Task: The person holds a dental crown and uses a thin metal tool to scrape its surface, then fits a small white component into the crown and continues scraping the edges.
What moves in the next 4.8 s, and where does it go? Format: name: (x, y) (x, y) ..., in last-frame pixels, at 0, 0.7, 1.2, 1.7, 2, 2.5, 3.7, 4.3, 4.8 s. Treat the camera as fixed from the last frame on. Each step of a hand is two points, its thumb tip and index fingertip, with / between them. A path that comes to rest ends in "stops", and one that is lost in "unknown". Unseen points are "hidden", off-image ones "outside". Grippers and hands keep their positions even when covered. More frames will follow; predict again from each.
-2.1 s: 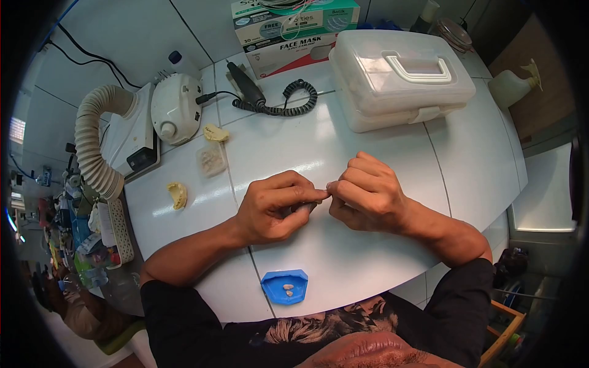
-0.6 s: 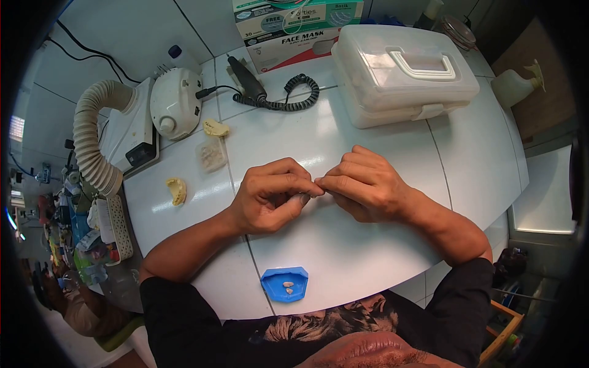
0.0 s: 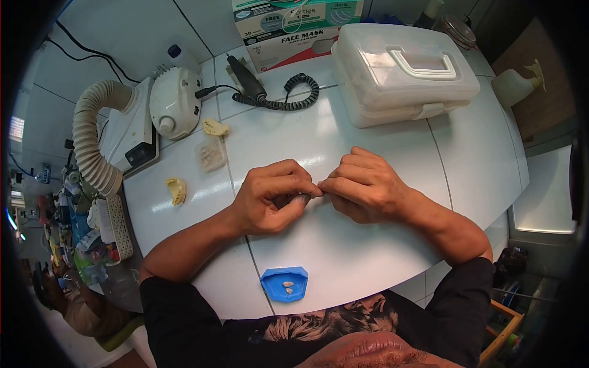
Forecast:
small ivory dental crown: (304, 196) (303, 185) (302, 177) (302, 168) (305, 168) (307, 171) (318, 187) stops
thin metal scraping tool: hidden hidden hidden (334, 151) (332, 156) (327, 165) (322, 180) stops
left hand: (297, 200)/(318, 197) (297, 199)/(326, 185) (296, 185)/(313, 167) (298, 173)/(301, 156) (297, 176)/(300, 161) (299, 183)/(301, 169) (308, 194)/(308, 182) stops
right hand: (338, 191)/(327, 187) (343, 175)/(339, 169) (350, 163)/(342, 162) (345, 156)/(329, 131) (335, 162)/(330, 158) (330, 173)/(330, 163) (330, 179)/(325, 172) stops

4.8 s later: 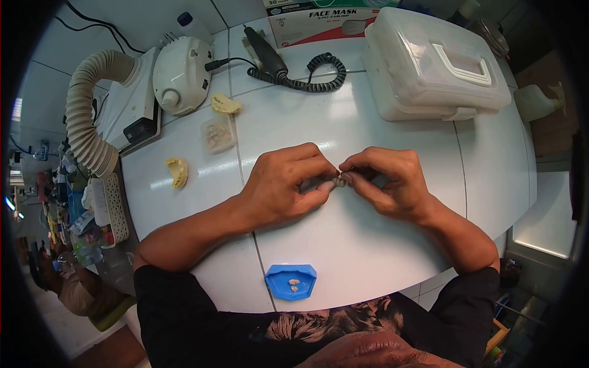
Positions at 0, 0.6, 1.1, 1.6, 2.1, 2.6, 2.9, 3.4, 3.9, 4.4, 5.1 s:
small ivory dental crown: (340, 181) (339, 181) (340, 181) (339, 183) (337, 186) (331, 170) stops
left hand: (325, 187)/(330, 175) (325, 187)/(329, 177) (325, 187)/(327, 177) (325, 187)/(329, 178) (320, 188)/(327, 184) (321, 180)/(337, 161) (323, 182)/(335, 168) (324, 181)/(332, 161) (327, 183)/(334, 161) (330, 182)/(330, 164) (329, 182)/(330, 169)
right hand: (351, 175)/(346, 169) (350, 176)/(345, 170) (349, 176)/(345, 168) (350, 173)/(346, 167) (352, 173)/(352, 159) (359, 167)/(360, 157) (354, 173)/(358, 168) (354, 175)/(354, 169) (352, 176)/(351, 170) stops

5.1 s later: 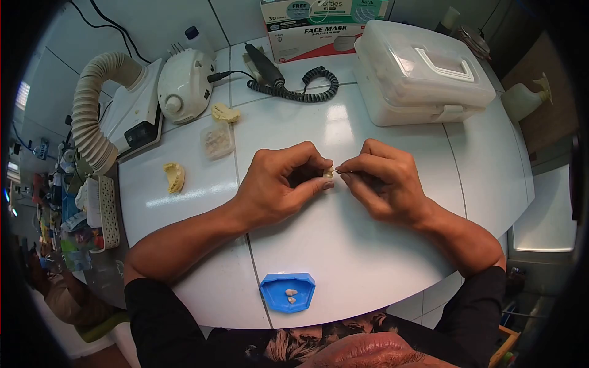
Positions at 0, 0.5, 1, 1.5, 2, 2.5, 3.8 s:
left hand: (325, 183)/(326, 171) (324, 185)/(326, 170) (321, 179)/(326, 165) (322, 179)/(333, 161) (326, 182)/(329, 163) (325, 184)/(329, 165) (325, 183)/(324, 164)

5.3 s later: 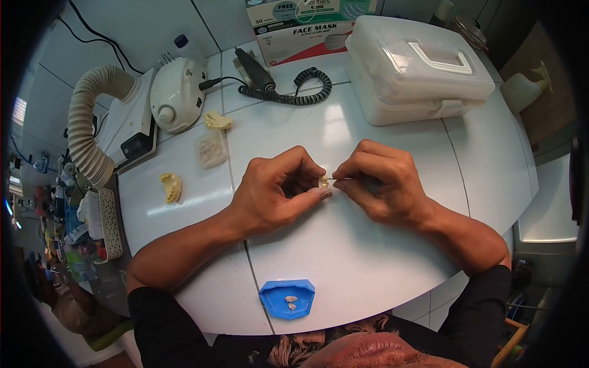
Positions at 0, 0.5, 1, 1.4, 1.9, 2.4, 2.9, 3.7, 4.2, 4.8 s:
left hand: (323, 194)/(316, 180) (318, 194)/(321, 177) (319, 193)/(320, 179) (320, 197)/(320, 182) (317, 190)/(319, 174) stops
right hand: (345, 182)/(342, 175) (345, 182)/(342, 176) (349, 185)/(347, 180) (348, 186)/(347, 180) (358, 182)/(360, 179) (350, 187)/(350, 183) (345, 187)/(344, 181) stops

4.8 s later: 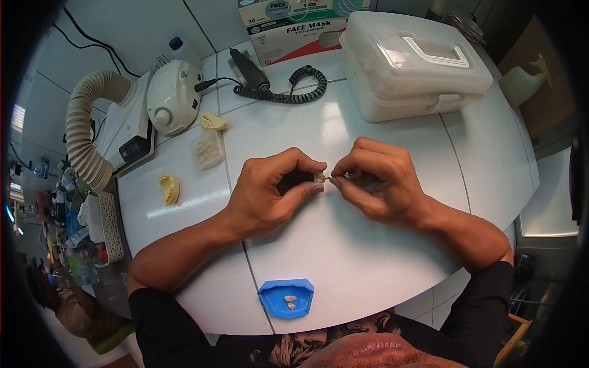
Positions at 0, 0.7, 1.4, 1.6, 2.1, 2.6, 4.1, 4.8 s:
left hand: (314, 188)/(319, 172) (314, 189)/(318, 174) (315, 191)/(320, 177) (314, 190)/(320, 176) (309, 182)/(313, 170) (310, 183)/(312, 176) (307, 192)/(314, 182) (314, 192)/(317, 184)

